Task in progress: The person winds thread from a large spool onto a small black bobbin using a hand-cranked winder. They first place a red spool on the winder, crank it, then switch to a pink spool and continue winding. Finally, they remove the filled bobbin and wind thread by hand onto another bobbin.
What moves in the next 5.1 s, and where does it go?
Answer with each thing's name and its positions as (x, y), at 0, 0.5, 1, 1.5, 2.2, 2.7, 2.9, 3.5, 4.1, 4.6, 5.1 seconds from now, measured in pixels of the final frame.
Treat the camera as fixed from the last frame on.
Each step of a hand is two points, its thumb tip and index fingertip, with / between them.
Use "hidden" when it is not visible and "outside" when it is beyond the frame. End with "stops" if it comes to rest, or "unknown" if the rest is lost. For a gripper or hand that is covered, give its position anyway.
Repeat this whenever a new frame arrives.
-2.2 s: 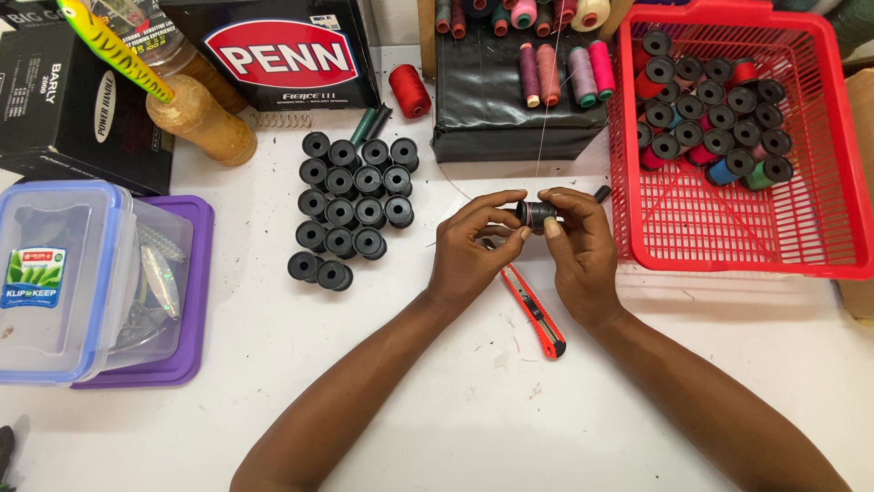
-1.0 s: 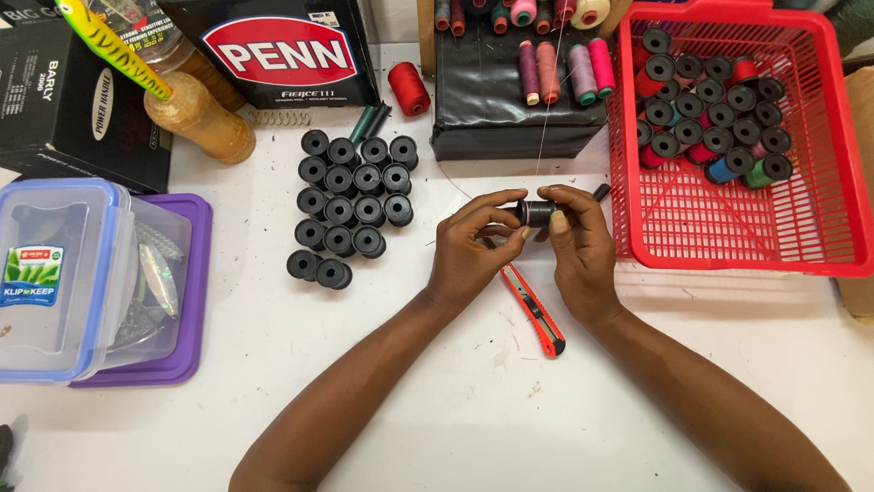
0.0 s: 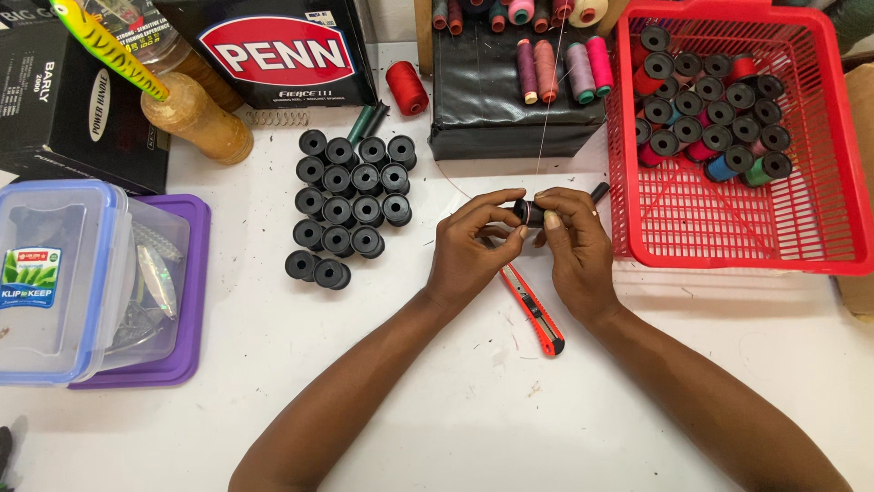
right hand: (556, 214)/(541, 206) (555, 216)/(545, 205) (556, 218)/(550, 204) (555, 221)/(557, 204) (563, 219)/(556, 200) (558, 218)/(549, 202) (555, 218)/(548, 203) (560, 217)/(551, 204) (554, 218)/(554, 197) stops

